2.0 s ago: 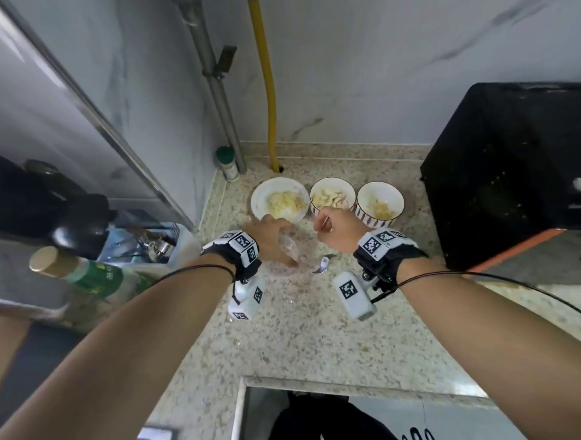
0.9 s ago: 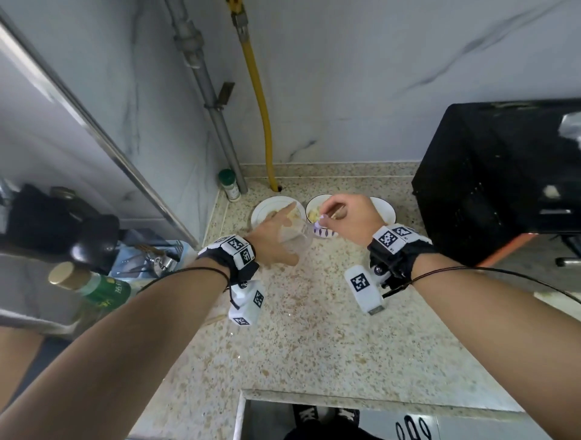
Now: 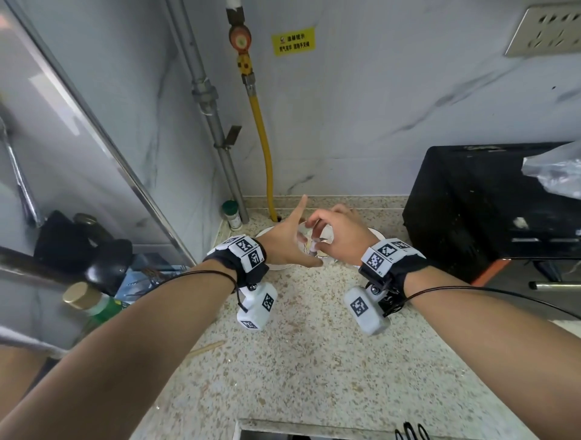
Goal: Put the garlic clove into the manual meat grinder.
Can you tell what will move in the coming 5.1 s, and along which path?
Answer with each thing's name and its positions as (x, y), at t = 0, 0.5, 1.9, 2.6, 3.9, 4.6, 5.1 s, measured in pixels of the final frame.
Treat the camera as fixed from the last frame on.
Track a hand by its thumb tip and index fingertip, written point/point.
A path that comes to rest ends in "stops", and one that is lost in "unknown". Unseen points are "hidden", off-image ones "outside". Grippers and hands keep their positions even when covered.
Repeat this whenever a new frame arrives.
clear plastic grinder cup: (306, 239) (300, 239) (286, 228) (292, 237) (285, 241) stops
grinder blade with white shaft: (310, 239) (302, 241) (286, 224) (292, 235) (288, 244) hidden hidden
peeled garlic clove: hidden hidden hidden (303, 222) (282, 240) stops
left hand: (325, 264)/(306, 195) (314, 260)/(293, 201) (297, 239)/(280, 206) (306, 254)/(288, 214) (293, 260)/(281, 217) (295, 259)/(285, 213) (296, 265)/(284, 214)
right hand: (314, 244)/(308, 227) (308, 234)/(305, 224) (322, 245)/(317, 244) (305, 223)/(303, 219) (311, 220)/(311, 222) (297, 245)/(302, 239) (294, 245)/(296, 240)

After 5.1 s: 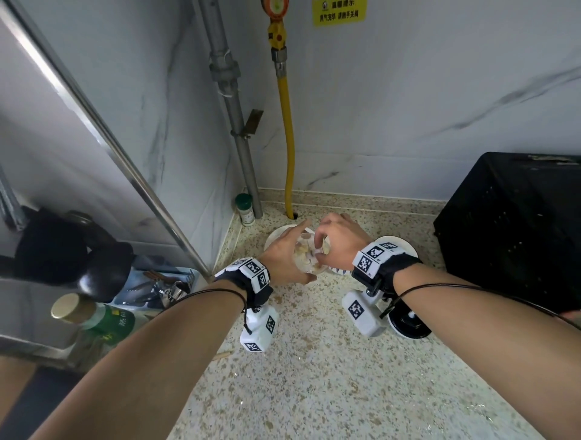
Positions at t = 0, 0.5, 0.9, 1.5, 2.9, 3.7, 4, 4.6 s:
clear plastic grinder cup: (308, 251) (306, 251) (303, 253) (310, 252) (308, 238) (306, 235) (309, 240) (320, 258)
grinder blade with white shaft: hidden hidden hidden (309, 253) (308, 239) (306, 234) (307, 241) (324, 247)
left hand: (316, 278)/(306, 218) (321, 282)/(308, 216) (320, 279)/(305, 214) (322, 273)/(311, 232) (322, 257)/(306, 214) (319, 253)/(304, 213) (320, 258)/(307, 215) (336, 286)/(321, 219)
right hand: (316, 255)/(319, 250) (310, 253)/(310, 250) (310, 256)/(305, 247) (328, 236)/(326, 236) (350, 229)/(341, 233) (335, 253)/(328, 255) (331, 240)/(332, 239) (313, 252)/(316, 251)

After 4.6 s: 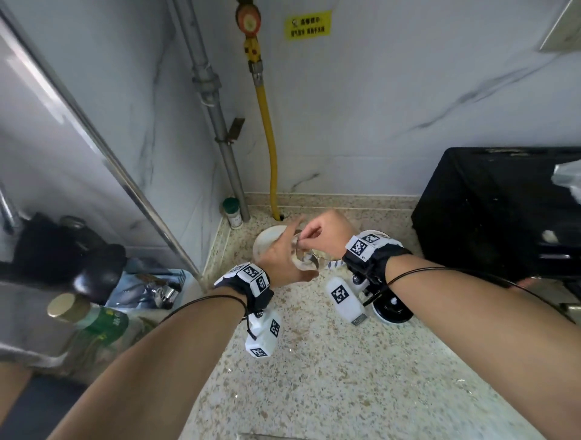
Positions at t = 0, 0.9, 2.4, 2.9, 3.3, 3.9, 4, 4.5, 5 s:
clear plastic grinder cup: (304, 251) (336, 244) (339, 223) (337, 225) (336, 224) (340, 233) (339, 232) (342, 231) (343, 221)
grinder blade with white shaft: (308, 241) (336, 248) (338, 224) (337, 226) (335, 224) (339, 233) (338, 233) (340, 232) (341, 223)
left hand: (320, 276)/(303, 215) (349, 264)/(330, 211) (351, 239)/(330, 193) (350, 239)/(330, 194) (347, 238)/(327, 192) (354, 255)/(336, 195) (354, 254)/(335, 193) (353, 253)/(336, 193) (356, 237)/(339, 190)
right hand: (297, 245)/(299, 244) (398, 242)/(389, 249) (367, 249)/(370, 248) (364, 253)/(364, 253) (362, 247)/(361, 249) (338, 220)/(340, 218) (337, 222)/(338, 219) (354, 211)/(353, 211) (380, 244)/(377, 244)

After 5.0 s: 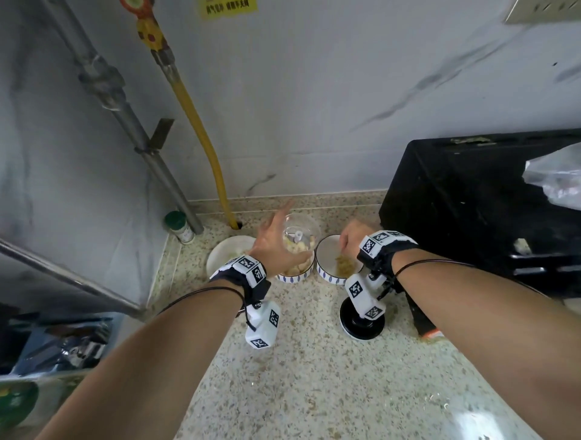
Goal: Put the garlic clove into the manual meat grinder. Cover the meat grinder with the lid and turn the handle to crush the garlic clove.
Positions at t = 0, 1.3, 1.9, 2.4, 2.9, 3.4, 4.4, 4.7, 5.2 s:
clear plastic grinder cup: (300, 234) (304, 237) (307, 261) (283, 281) (287, 279) (305, 259) (296, 319) (284, 326) (281, 325)
grinder blade with white shaft: (298, 237) (302, 238) (306, 261) (281, 283) (285, 279) (303, 262) (296, 324) (283, 332) (277, 331)
light blue grinder lid with black underside: (362, 318) (362, 318) (362, 318) (362, 318) (362, 318) (362, 318) (352, 313) (344, 312) (307, 298)
left hand: (315, 252)/(294, 198) (317, 254)/(299, 200) (322, 287)/(302, 212) (296, 308)/(277, 230) (298, 309)/(284, 233) (316, 284)/(297, 217) (313, 342)/(289, 279) (301, 354)/(281, 287) (295, 357)/(267, 276)
right hand: (345, 252)/(343, 251) (338, 238)/(336, 238) (310, 244)/(307, 243) (293, 276)/(296, 272) (287, 263)/(298, 273) (328, 240)/(335, 245) (341, 333)/(358, 289) (322, 316)/(341, 285) (294, 300)/(327, 276)

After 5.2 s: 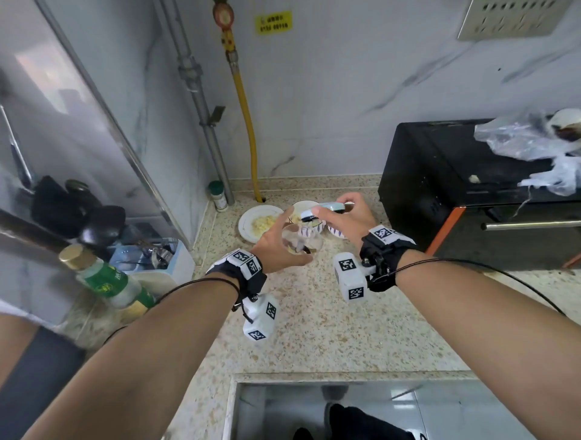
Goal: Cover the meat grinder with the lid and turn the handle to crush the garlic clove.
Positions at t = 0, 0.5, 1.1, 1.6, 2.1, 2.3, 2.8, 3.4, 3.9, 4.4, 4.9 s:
clear plastic grinder cup: (303, 239) (305, 229) (304, 225) (302, 223) (300, 219) (299, 219) (298, 221) (300, 225) (303, 244) (309, 250) hidden
grinder blade with white shaft: (300, 243) (305, 232) hidden hidden hidden hidden hidden hidden hidden hidden hidden
light blue grinder lid with black underside: (323, 211) (315, 210) (305, 210) (302, 208) (302, 201) (300, 203) (296, 207) (300, 207) (303, 228) (313, 238) (310, 231)
left hand: (314, 258)/(294, 207) (318, 247)/(290, 196) (318, 241)/(286, 195) (318, 235)/(281, 193) (314, 230)/(280, 185) (314, 226)/(278, 184) (307, 228)/(277, 183) (304, 233)/(276, 198) (296, 218)/(310, 222) (308, 224)/(320, 235) (303, 222)/(317, 232)
right hand: (314, 211)/(337, 205) (309, 200)/(322, 201) (297, 211)/(305, 198) (294, 210)/(302, 197) (296, 199)/(305, 187) (294, 203)/(303, 189) (289, 218)/(294, 197) (287, 219)/(304, 198) (290, 241)/(308, 215) (301, 258)/(309, 222) (300, 253)/(299, 217)

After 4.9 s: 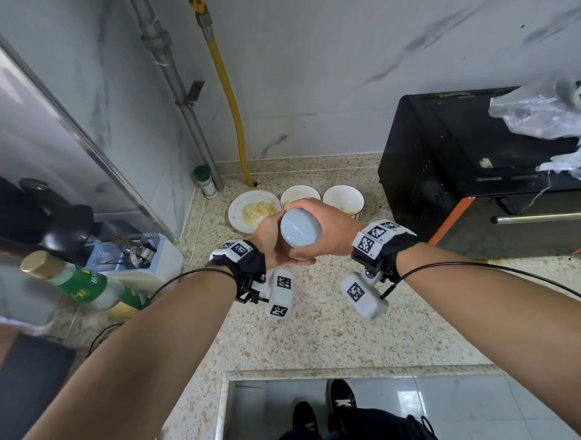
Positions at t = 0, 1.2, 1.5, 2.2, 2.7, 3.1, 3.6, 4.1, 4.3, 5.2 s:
clear plastic grinder cup: hidden (294, 239) (293, 237) hidden hidden hidden (303, 232) (301, 231) (296, 228) (285, 231)
light blue grinder lid with black underside: (300, 228) (296, 221) (299, 221) (298, 219) (301, 216) (298, 209) (301, 207) (302, 205) (299, 209) (287, 213)
left hand: (294, 214)/(309, 223) (286, 192)/(308, 214) (276, 190)/(303, 211) (286, 201)/(304, 208) (286, 194)/(309, 205) (287, 189)/(309, 202) (282, 181)/(320, 203) (297, 185)/(314, 200) (293, 197)/(306, 205) (286, 189)/(277, 203)
right hand: (289, 251)/(288, 209) (287, 247)/(288, 205) (301, 249)/(285, 195) (296, 241)/(285, 195) (292, 236)/(287, 195) (286, 229)/(291, 187) (287, 224)/(290, 188) (282, 221)/(294, 191) (293, 204)/(300, 186) (298, 234)/(310, 215)

